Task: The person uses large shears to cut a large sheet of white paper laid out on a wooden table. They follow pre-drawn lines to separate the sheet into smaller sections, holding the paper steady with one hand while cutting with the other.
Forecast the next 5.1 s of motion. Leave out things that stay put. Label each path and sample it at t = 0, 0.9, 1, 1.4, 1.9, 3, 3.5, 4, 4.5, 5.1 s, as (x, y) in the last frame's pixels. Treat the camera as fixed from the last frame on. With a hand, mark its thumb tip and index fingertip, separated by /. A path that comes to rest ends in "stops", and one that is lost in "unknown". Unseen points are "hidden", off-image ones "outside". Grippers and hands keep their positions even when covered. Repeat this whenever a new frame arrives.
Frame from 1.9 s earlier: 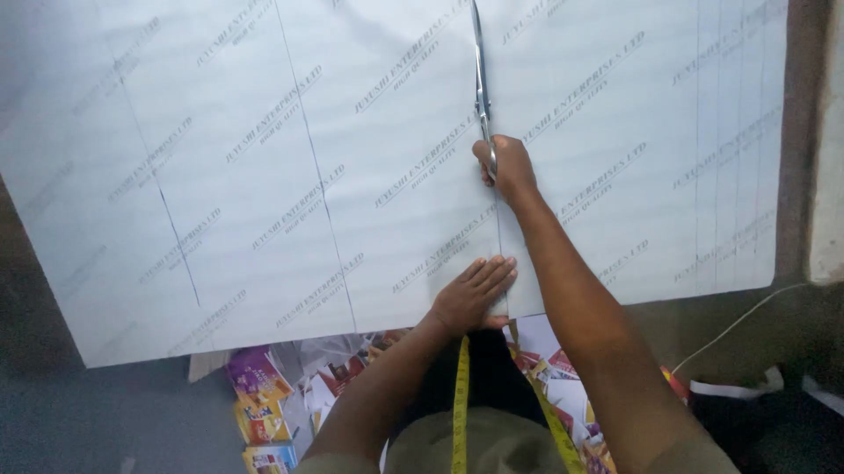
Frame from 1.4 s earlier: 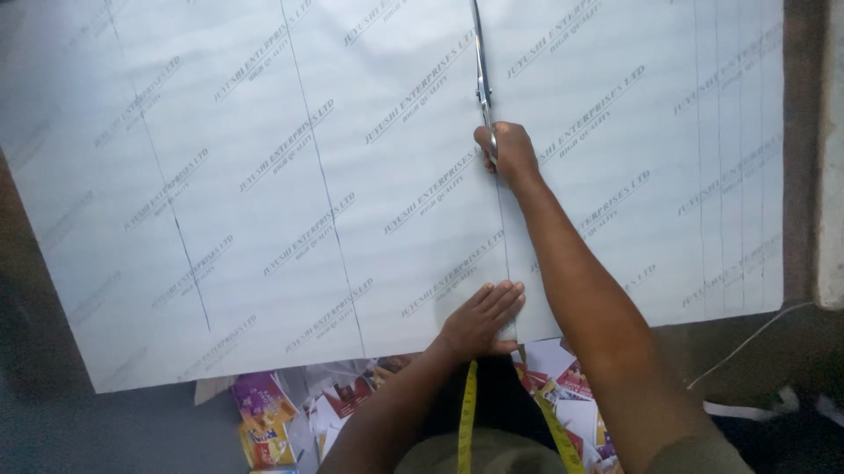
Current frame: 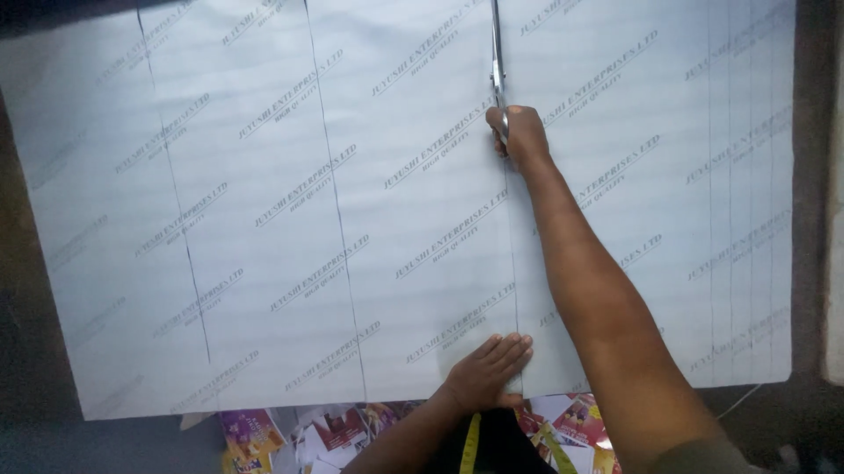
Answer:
large metal shears: (498, 76) (490, 37) (490, 40) (491, 21) (491, 15) (576, 384) (653, 406) (727, 427) (791, 412) (767, 421)
large white printed paper sheet: (415, 198) (415, 198) (415, 198) (415, 198) (415, 198) (415, 198) (377, 173) (380, 201) (458, 190) (771, 420)
right hand: (496, 124)/(503, 131) (485, 87)/(488, 103) (486, 86)/(489, 102) (486, 69)/(492, 79) (487, 65)/(492, 76) (583, 420)/(575, 427) unknown

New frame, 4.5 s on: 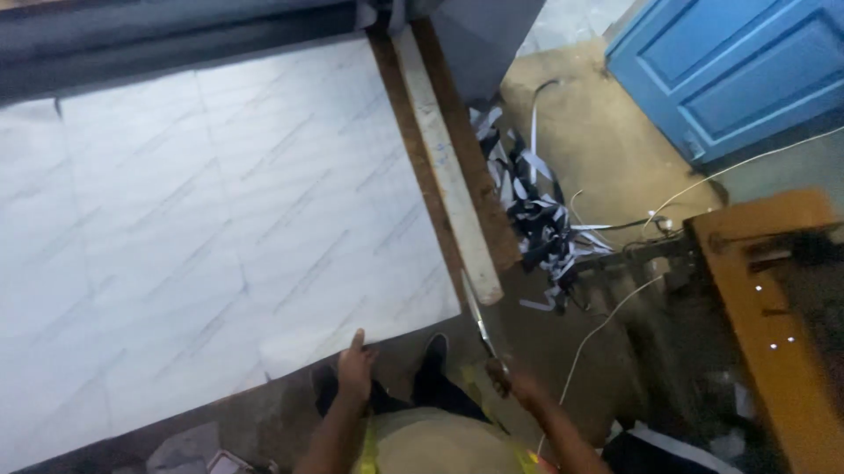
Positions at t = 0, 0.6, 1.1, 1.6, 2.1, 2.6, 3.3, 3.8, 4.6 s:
large metal shears: (484, 336) (459, 343) (462, 338) (470, 347) (479, 363) (477, 364) (434, 360) stops
large white printed paper sheet: (211, 230) (281, 288) stops
left hand: (362, 329)/(366, 346) (448, 301)/(451, 279) (461, 258)/(465, 238) (442, 262)/(445, 241) (404, 329)/(401, 328) (410, 328)/(413, 333) stops
right hand: (489, 356)/(488, 365) (463, 377)/(480, 389) (468, 375)/(483, 386) (484, 369)/(491, 388) (508, 390)/(506, 394) (496, 394)/(495, 396) (436, 403)/(437, 401) (429, 400)/(434, 398) (429, 397)/(440, 404)

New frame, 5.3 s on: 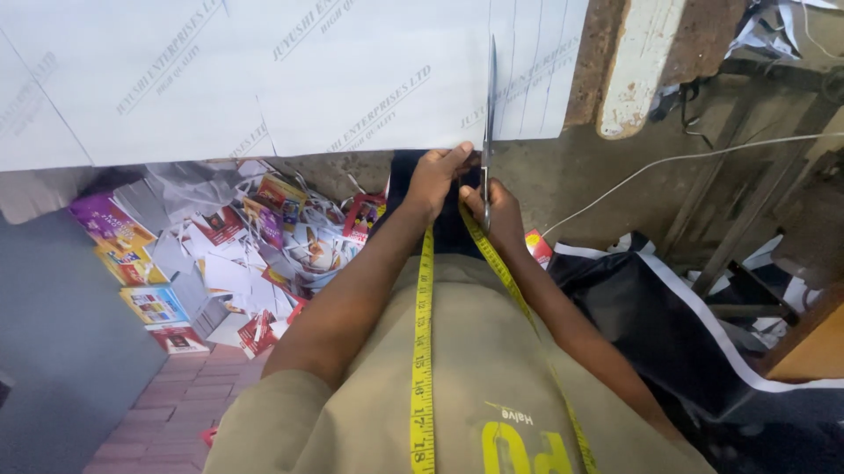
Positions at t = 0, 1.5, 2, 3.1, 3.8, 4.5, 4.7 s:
large metal shears: (487, 138) (490, 92) (489, 59) (491, 14) outside outside outside
left hand: (478, 142)/(478, 151) (475, 147)/(474, 161) (477, 147)/(475, 161) (489, 149)/(498, 112) stops
right hand: (460, 187)/(473, 201) (463, 133)/(478, 157) (463, 101)/(481, 131) (464, 67)/(485, 104) outside/(484, 33) outside outside

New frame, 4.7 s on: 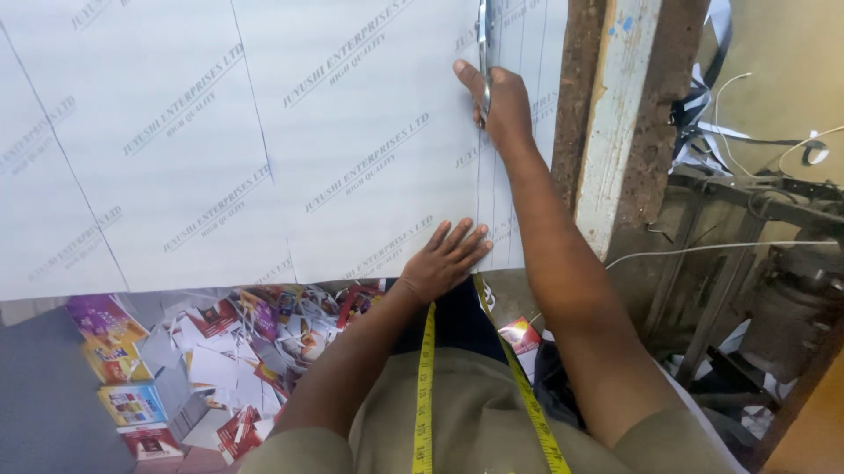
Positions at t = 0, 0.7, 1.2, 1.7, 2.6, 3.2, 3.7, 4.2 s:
large metal shears: (483, 33) outside outside outside outside outside (502, 103) (555, 354)
left hand: (472, 267)/(491, 245) (475, 266)/(492, 245) (473, 267)/(491, 245) (473, 267)/(490, 246) (471, 266)/(489, 247) (480, 281)/(492, 245) (487, 277)/(494, 245) (485, 259)/(480, 232)
right hand: (457, 64)/(486, 97) outside/(480, 4) outside outside outside outside (485, 143)/(497, 162) (565, 390)/(561, 402)

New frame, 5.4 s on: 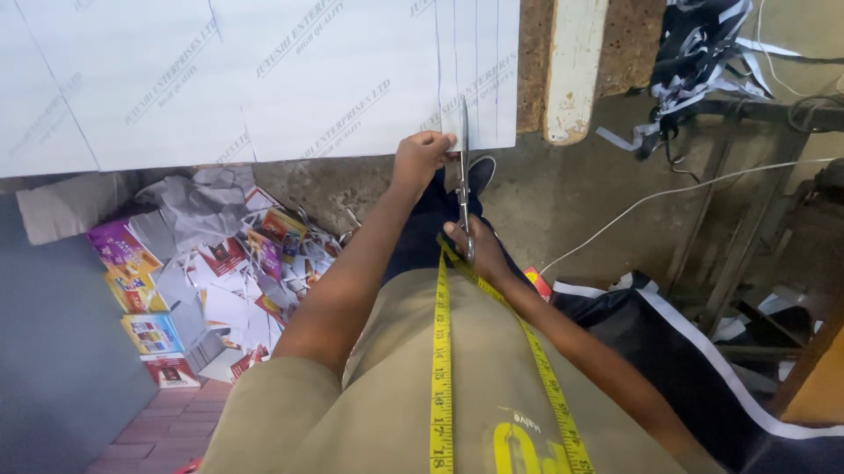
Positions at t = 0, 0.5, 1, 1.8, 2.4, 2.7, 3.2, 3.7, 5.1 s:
large metal shears: (464, 188) (463, 188) (464, 160) (463, 120) (460, 90) (457, 72) (455, 48) (456, 32) outside
right hand: (445, 224)/(456, 235) (445, 226)/(457, 241) (443, 203)/(459, 217) (441, 161)/(459, 182) (435, 131)/(457, 158) (434, 115)/(450, 143) (430, 91)/(449, 121) (432, 76)/(452, 102) outside/(451, 20)

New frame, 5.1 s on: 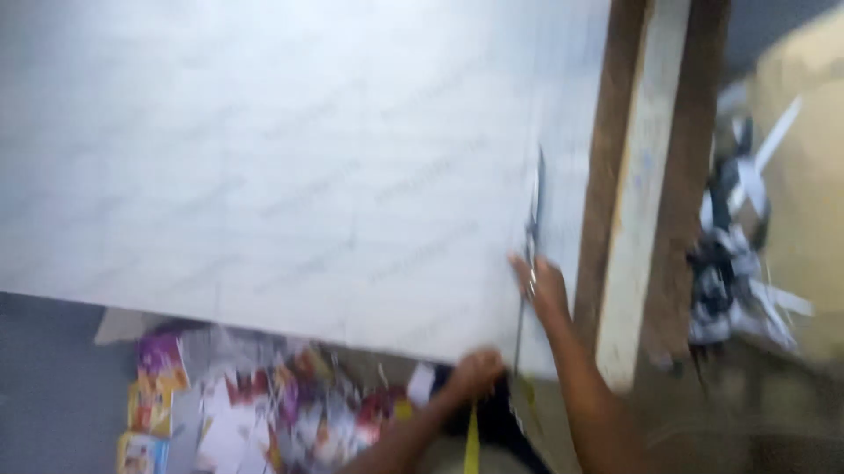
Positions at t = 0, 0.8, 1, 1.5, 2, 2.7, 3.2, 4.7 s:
large metal shears: (533, 229) (537, 232) (535, 230) (539, 203) (538, 204) (545, 159) (549, 120) (563, 30)
left hand: (510, 365)/(501, 367) (526, 301)/(521, 258) (528, 312)/(529, 274) stops
right hand: (514, 259)/(526, 281) (517, 262)/(526, 284) (514, 264)/(524, 287) (516, 234)/(523, 256) (519, 236)/(524, 251) (525, 193)/(531, 208) (530, 155)/(536, 172) (541, 67)/(552, 83)

